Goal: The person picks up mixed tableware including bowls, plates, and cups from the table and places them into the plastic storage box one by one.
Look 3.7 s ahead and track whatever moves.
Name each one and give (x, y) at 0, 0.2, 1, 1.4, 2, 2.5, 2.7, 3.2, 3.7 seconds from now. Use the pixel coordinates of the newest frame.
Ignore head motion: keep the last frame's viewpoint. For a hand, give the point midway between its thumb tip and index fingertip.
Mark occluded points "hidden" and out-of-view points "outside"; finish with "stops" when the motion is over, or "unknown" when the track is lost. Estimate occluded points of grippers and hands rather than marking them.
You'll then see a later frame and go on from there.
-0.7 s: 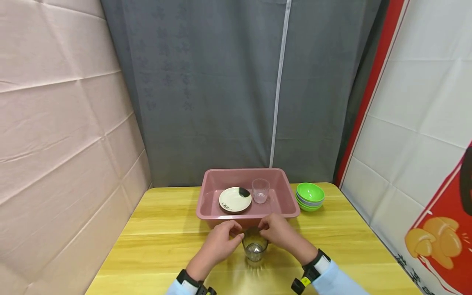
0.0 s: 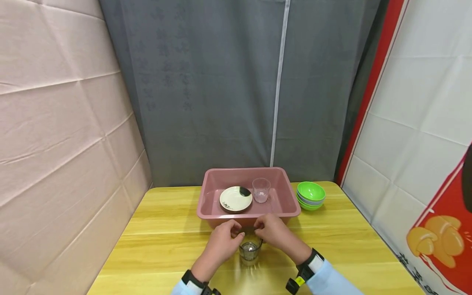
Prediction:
smoky gray glass cup: (250, 247) (249, 247) (248, 246) (248, 247) (244, 242) (239, 234) (239, 231) (238, 210) (243, 188)
left hand: (242, 235) (240, 236) (237, 235) (237, 235) (234, 233) (229, 225) (229, 221) (228, 200) (234, 178)
right hand: (256, 234) (256, 235) (255, 234) (254, 235) (253, 231) (259, 237) (260, 240) (263, 246) (265, 248)

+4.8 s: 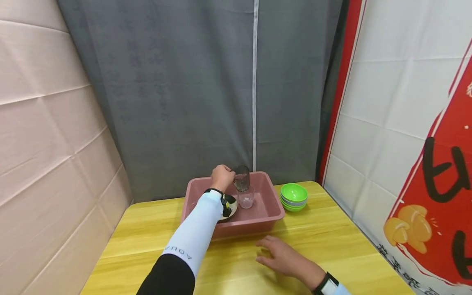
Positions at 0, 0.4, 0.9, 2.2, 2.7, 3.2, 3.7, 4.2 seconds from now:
smoky gray glass cup: (241, 179) (244, 182) (245, 186) (246, 190) stops
left hand: (231, 176) (234, 179) (237, 183) (237, 187) (237, 186) (232, 185) (217, 194) (207, 240)

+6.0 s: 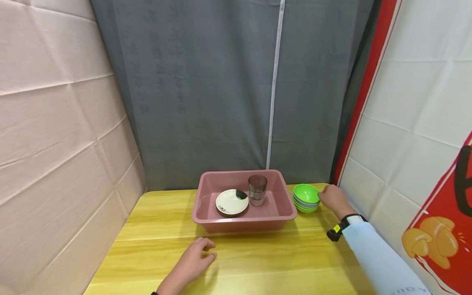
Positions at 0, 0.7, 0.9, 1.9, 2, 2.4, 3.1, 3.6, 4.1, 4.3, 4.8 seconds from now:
green plastic bowl: (306, 194) (306, 194) (307, 194) (307, 193) (307, 192) (311, 190) (309, 200) (289, 216) (269, 231) (262, 235) (249, 242)
left hand: (216, 254) (214, 258) (214, 258) (213, 259) (213, 259) (211, 259) (207, 251) (208, 243) (214, 242) (216, 241) (229, 238)
right hand: (325, 199) (323, 195) (322, 194) (321, 188) (321, 187) (326, 186) (322, 195) (300, 209) (279, 223) (272, 227) (259, 233)

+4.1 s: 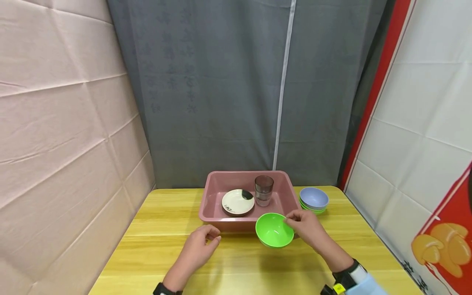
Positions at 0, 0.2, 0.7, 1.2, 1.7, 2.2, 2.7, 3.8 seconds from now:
green plastic bowl: (274, 230) (267, 235) (254, 241) (250, 242) (248, 243) (247, 243) (243, 238) (232, 196)
left hand: (219, 239) (222, 239) (234, 236) (237, 239) (236, 241) (235, 240) (231, 233) (220, 191)
right hand: (284, 223) (278, 227) (265, 232) (260, 234) (259, 235) (258, 235) (271, 238) (278, 252)

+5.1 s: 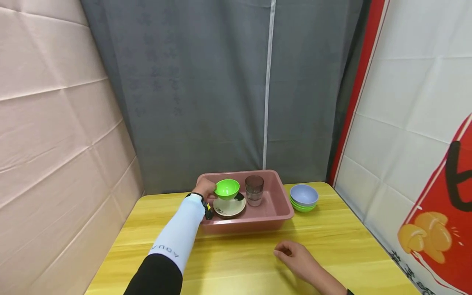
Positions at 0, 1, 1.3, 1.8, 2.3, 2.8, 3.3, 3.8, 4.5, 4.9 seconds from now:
left hand: (214, 191) (217, 199) (219, 196) (220, 195) (216, 192) (211, 195) (206, 223) (205, 244) (206, 252) (208, 253)
right hand: (275, 254) (279, 255) (280, 255) (280, 256) (279, 253) (281, 247) (279, 243) (280, 244) (312, 212) (320, 196)

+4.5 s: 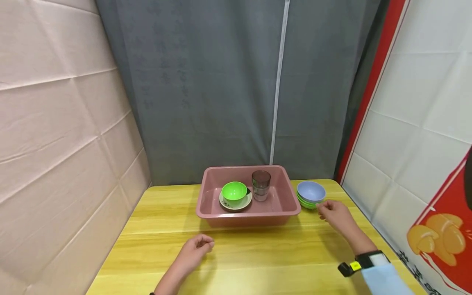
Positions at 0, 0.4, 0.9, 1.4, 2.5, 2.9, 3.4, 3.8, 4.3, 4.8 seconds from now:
blue plastic bowl: (311, 192) (311, 192) (310, 192) (310, 192) (318, 185) (317, 191) (308, 203) (294, 214) (273, 225) (256, 236)
left hand: (212, 245) (214, 247) (213, 248) (211, 249) (209, 246) (208, 245) (209, 244) (210, 242) (213, 241) (223, 239)
right hand: (319, 210) (328, 194) (326, 196) (326, 193) (333, 186) (332, 190) (322, 201) (306, 211) (284, 220) (267, 230)

